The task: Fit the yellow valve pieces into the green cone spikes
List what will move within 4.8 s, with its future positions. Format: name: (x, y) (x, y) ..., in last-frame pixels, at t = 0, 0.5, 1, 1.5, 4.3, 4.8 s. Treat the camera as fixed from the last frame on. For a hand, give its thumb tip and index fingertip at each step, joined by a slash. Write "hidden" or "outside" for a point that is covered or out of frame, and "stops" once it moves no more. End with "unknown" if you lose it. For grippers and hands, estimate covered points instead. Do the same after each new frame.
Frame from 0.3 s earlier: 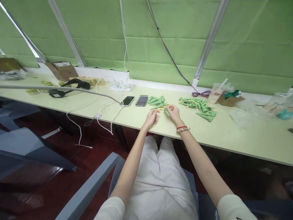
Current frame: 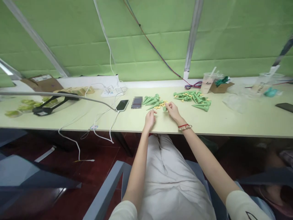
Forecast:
green cone spike: (165, 109) (170, 115) (167, 110) (168, 109) (168, 110) (162, 107)
right hand: (165, 103)/(168, 108) (169, 106)/(171, 109) (170, 104)/(170, 108) (169, 101)/(170, 102) (166, 101)/(165, 101) (163, 101)/(164, 108)

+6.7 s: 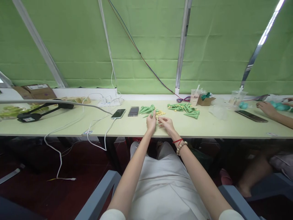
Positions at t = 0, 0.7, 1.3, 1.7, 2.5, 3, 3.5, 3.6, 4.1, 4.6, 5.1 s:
green cone spike: (153, 116) (154, 117) (160, 123) (158, 124) (158, 123) (156, 125) (151, 124) (151, 122) (145, 88) (152, 122) (155, 80)
small yellow valve piece: hidden hidden (163, 115) (161, 118) (162, 116) hidden hidden hidden hidden hidden (159, 83)
left hand: (155, 111)/(155, 118) (159, 114)/(155, 114) (162, 115)/(159, 121) (161, 116)/(159, 120) (162, 114)/(161, 120) (161, 114)/(159, 122) (159, 116)/(156, 121) (159, 114)/(156, 119) (150, 87)/(148, 98) (161, 103)/(156, 118) (160, 82)/(158, 85)
right hand: (159, 116)/(158, 118) (158, 118)/(159, 119) (164, 115)/(163, 117) (162, 115)/(163, 121) (163, 114)/(161, 120) (162, 115)/(163, 122) (156, 117)/(157, 124) (156, 115)/(159, 121) (152, 81)/(153, 98) (159, 104)/(168, 113) (159, 78)/(165, 86)

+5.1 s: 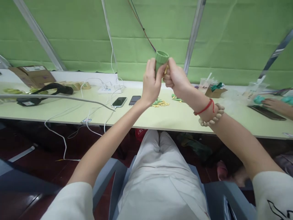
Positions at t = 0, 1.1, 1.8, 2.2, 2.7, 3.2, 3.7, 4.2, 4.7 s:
green cone spike: (161, 62) (149, 66) (154, 60) (156, 58) (165, 60) (151, 60) (151, 71) (150, 55) (152, 60)
small yellow valve piece: (166, 67) hidden hidden (161, 60) hidden hidden hidden (154, 57) (156, 63)
left hand: (168, 65)/(165, 70) (152, 63)/(151, 61) (157, 59)/(158, 54) (164, 54)/(161, 53) (171, 45)/(165, 51) (157, 53)/(155, 58) (157, 59)/(159, 65) (154, 55)/(154, 51) (156, 59)/(156, 57)
right hand: (166, 60)/(173, 72) (151, 64)/(152, 71) (160, 57)/(161, 66) (161, 53)/(162, 68) (169, 46)/(166, 62) (158, 58)/(157, 71) (158, 63)/(157, 74) (155, 57)/(156, 58) (156, 62)/(157, 65)

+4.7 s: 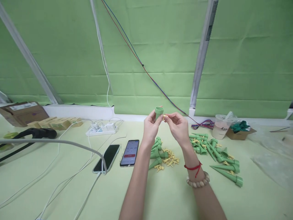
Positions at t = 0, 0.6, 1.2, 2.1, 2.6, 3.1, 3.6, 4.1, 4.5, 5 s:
green cone spike: (159, 114) (157, 116) (155, 115) (155, 125) (155, 118) (156, 119) (157, 120) (156, 118) (158, 116) (157, 115)
small yellow valve piece: (165, 116) (162, 114) (158, 119) (155, 131) (157, 124) (159, 124) (159, 128) (158, 123) (159, 124) (160, 121)
left hand: (166, 114)/(164, 108) (162, 113)/(162, 108) (155, 110)/(160, 111) (153, 125)/(159, 124) (156, 117)/(160, 115) (159, 119)/(161, 118) (156, 121)/(161, 118) (158, 117)/(160, 117) (157, 118)/(161, 113) (159, 115)/(160, 112)
right hand: (164, 117)/(166, 118) (160, 119)/(162, 114) (158, 121)/(159, 118) (150, 136)/(151, 135) (159, 120)/(155, 125) (154, 124)/(159, 126) (159, 124)/(154, 130) (155, 125)/(159, 127) (159, 121)/(155, 129) (156, 122)/(155, 124)

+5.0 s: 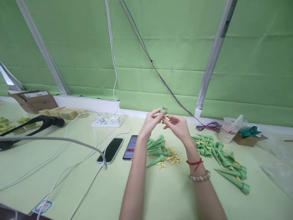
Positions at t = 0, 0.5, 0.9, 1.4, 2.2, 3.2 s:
green cone spike: (164, 111) (168, 116) (161, 115) (173, 112) (164, 111) (158, 131)
small yellow valve piece: (166, 118) (165, 124) (166, 119) (176, 116) (165, 117) hidden
left hand: (166, 111)/(167, 109) (166, 117)/(172, 116) (169, 112)/(167, 111) (177, 115)/(171, 111) (165, 108)/(168, 108) (162, 134)/(160, 131)
right hand: (163, 118)/(161, 120) (163, 127)/(162, 128) (166, 120)/(169, 123) (178, 116)/(176, 115) (165, 117)/(164, 119) (171, 148)/(172, 144)

